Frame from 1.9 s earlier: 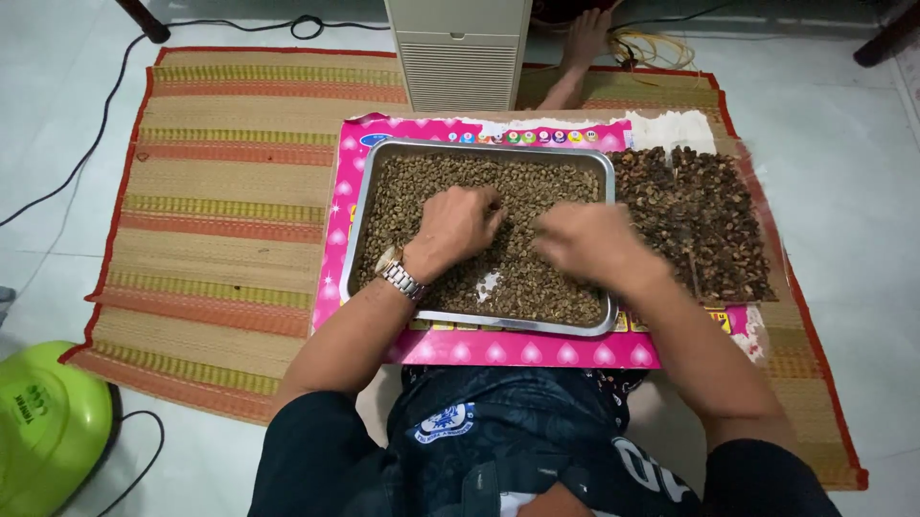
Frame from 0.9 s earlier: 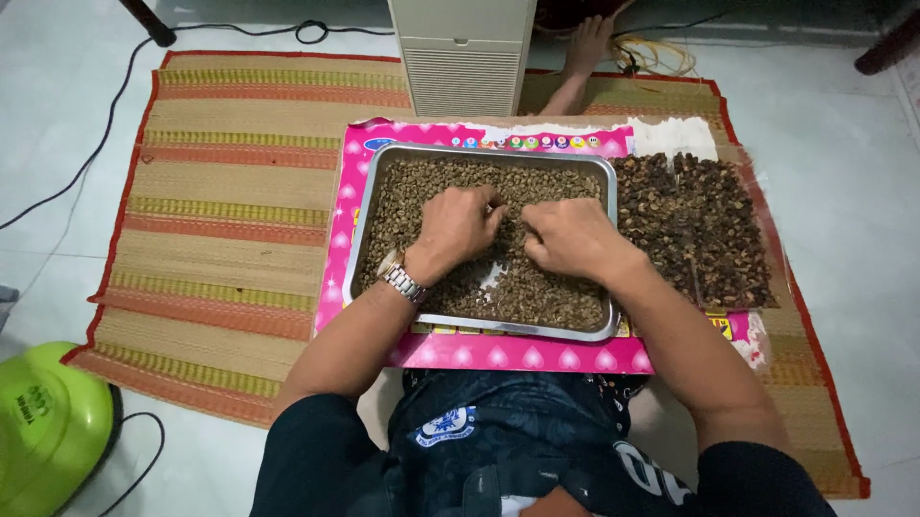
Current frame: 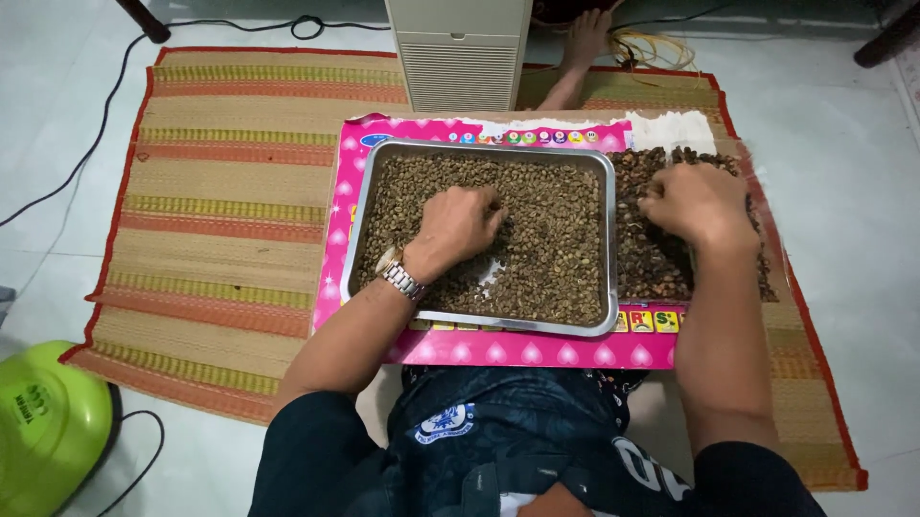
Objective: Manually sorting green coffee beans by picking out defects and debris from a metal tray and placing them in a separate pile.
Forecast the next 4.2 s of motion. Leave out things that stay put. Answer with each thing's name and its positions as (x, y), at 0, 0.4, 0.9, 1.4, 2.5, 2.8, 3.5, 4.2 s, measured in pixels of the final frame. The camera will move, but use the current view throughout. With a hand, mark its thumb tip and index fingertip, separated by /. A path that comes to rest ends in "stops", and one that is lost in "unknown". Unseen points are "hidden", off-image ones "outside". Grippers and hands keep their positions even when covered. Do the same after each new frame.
left hand: (499, 216)/(494, 212) (500, 214)/(493, 212) (491, 209)/(488, 205) (491, 179)/(483, 184) (508, 212)/(498, 208) (480, 237)/(487, 226) (487, 221)/(496, 215) (499, 235)/(520, 226)
right hand: (656, 205)/(664, 213) (652, 210)/(657, 211) (472, 282)/(482, 269) (492, 263)/(496, 271) (652, 195)/(661, 179) (500, 251)/(500, 238) (522, 220)/(526, 208) (538, 204)/(538, 202)

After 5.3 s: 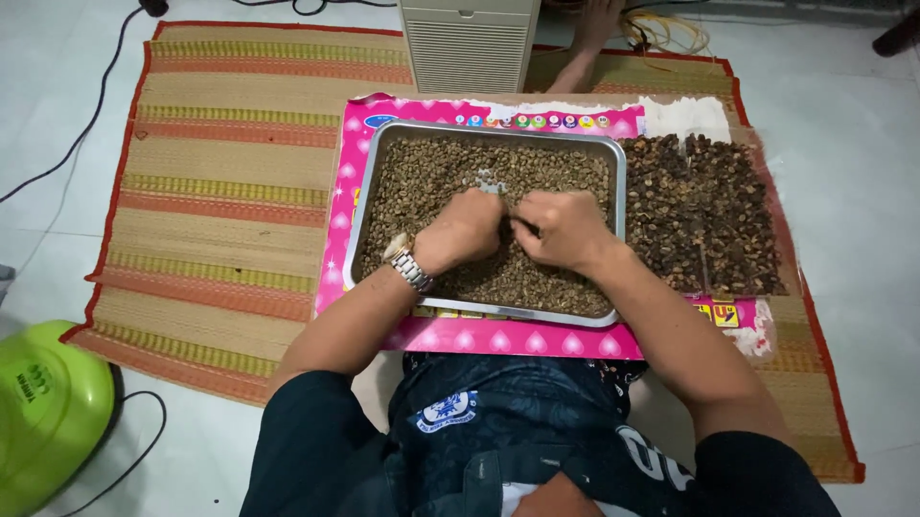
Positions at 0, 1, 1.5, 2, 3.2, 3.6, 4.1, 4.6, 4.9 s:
small handful of green coffee beans: hidden (515, 173) (514, 196) hidden hidden hidden hidden hidden hidden
small handful of green coffee beans: hidden hidden hidden hidden (509, 202) (515, 182) (517, 186) (511, 191) hidden
left hand: (492, 230)/(489, 226) (463, 108)/(528, 148) (487, 128)/(538, 163) (528, 168)/(524, 154) (512, 203)/(515, 200) (489, 129)/(525, 162) (481, 125)/(532, 161) (494, 136)/(524, 164) (526, 179)/(529, 178)
right hand: (516, 225)/(526, 221) (534, 179)/(528, 166) (525, 193)/(523, 191) (557, 181)/(568, 178) (523, 210)/(525, 200) (537, 185)/(531, 175) (534, 183)/(529, 179) (524, 191)/(527, 193) (586, 160)/(594, 157)

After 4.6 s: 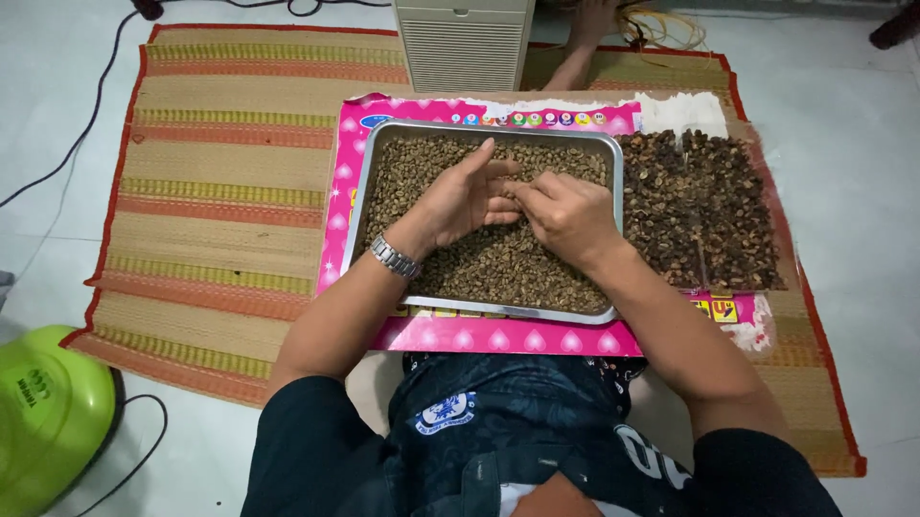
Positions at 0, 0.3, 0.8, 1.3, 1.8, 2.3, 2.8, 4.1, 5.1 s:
small handful of green coffee beans: hidden hidden hidden hidden (506, 177) (509, 186) (514, 200) hidden hidden
left hand: (487, 138)/(519, 165) (520, 181)/(523, 179) (482, 268)/(465, 244) (505, 226)/(505, 219) (479, 123)/(513, 153) (476, 127)/(524, 159) (502, 144)/(532, 177) (476, 285)/(471, 256) (476, 124)/(520, 149)
right hand: (519, 193)/(522, 194) (580, 161)/(588, 157) (631, 162)/(636, 156) (510, 232)/(523, 233) (550, 173)/(535, 162) (532, 180)/(529, 169) (529, 190)/(533, 187) (542, 193)/(546, 191) (552, 169)/(541, 164)

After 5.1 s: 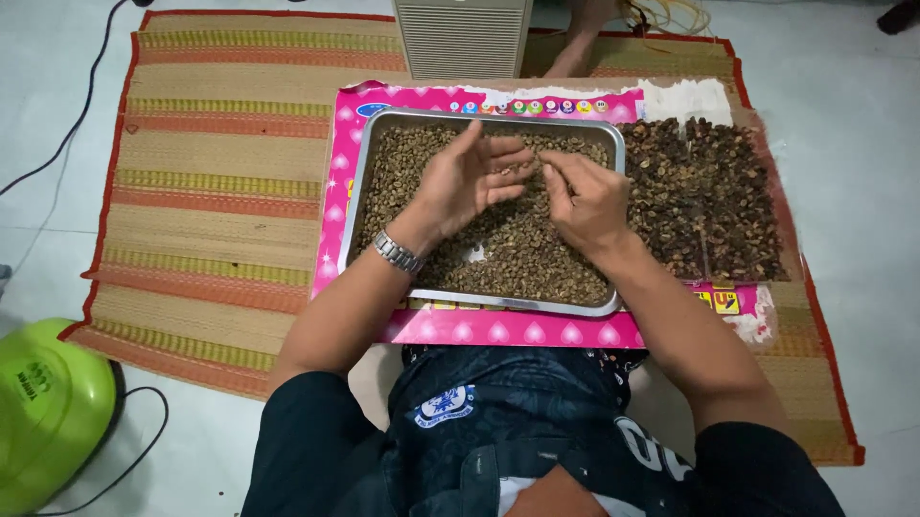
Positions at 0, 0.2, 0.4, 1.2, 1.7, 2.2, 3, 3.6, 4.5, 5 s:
small handful of green coffee beans: (512, 168) (516, 168) (516, 171) (516, 189) hidden hidden hidden hidden hidden hidden
left hand: (473, 114)/(519, 139) (456, 109)/(520, 137) (454, 111)/(521, 138) (497, 123)/(530, 146) (524, 183)/(523, 169) (502, 197)/(494, 182) (495, 199)/(489, 184) (472, 224)/(471, 220) (428, 145)/(435, 155) (478, 152)/(470, 151)
right hand: (551, 160)/(540, 154) (542, 168)/(537, 157) (533, 175)/(528, 166) (528, 186)/(533, 180) (569, 176)/(569, 177) (638, 180)/(648, 198) (634, 180)/(642, 196) (504, 213)/(504, 205) (551, 168)/(541, 160) (550, 165)/(539, 161)

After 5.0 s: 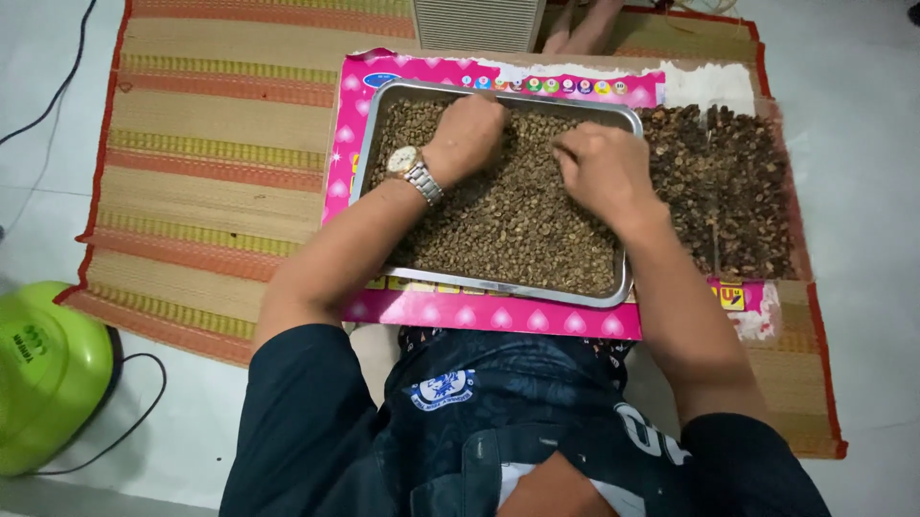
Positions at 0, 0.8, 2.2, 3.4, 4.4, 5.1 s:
left hand: (491, 131)/(483, 129) (507, 117)/(502, 119) (484, 107)/(498, 98) (456, 116)/(470, 114) (452, 120)/(466, 111) (480, 164)/(481, 160)
right hand: (566, 149)/(555, 143) (561, 137)/(554, 115) (666, 136)/(676, 113) (531, 133)/(524, 122) (504, 118)/(508, 117) (641, 179)/(647, 170)

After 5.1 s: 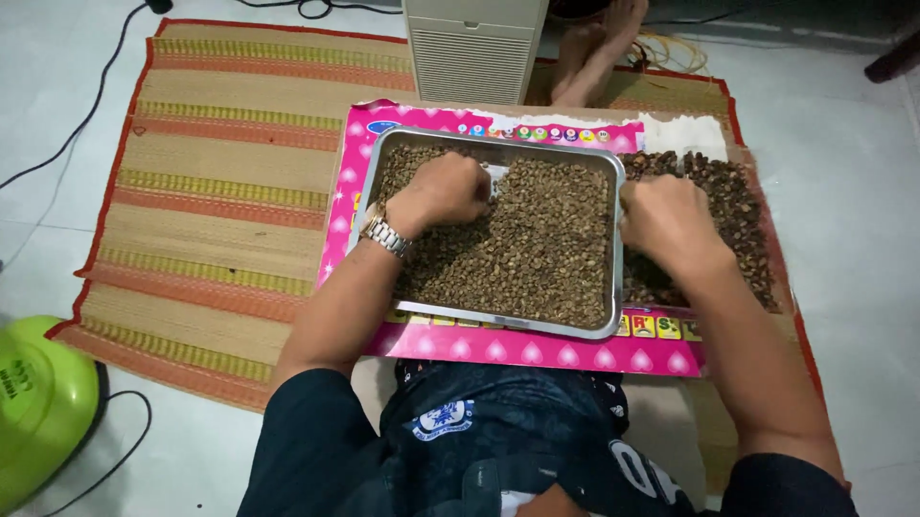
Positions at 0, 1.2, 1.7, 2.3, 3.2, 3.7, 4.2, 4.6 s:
left hand: (480, 207)/(481, 202) (454, 231)/(467, 226) (458, 225)/(465, 229) (463, 227)/(468, 226) (467, 229)/(474, 231) (491, 202)/(495, 198) (490, 200)/(494, 196) (485, 192)/(493, 186)
right hand: (631, 219)/(636, 212) (626, 203)/(616, 196) (611, 233)/(626, 224) (612, 210)/(618, 216) (613, 219)/(610, 212) (473, 275)/(465, 277) (526, 207)/(526, 202) (580, 176)/(568, 169)

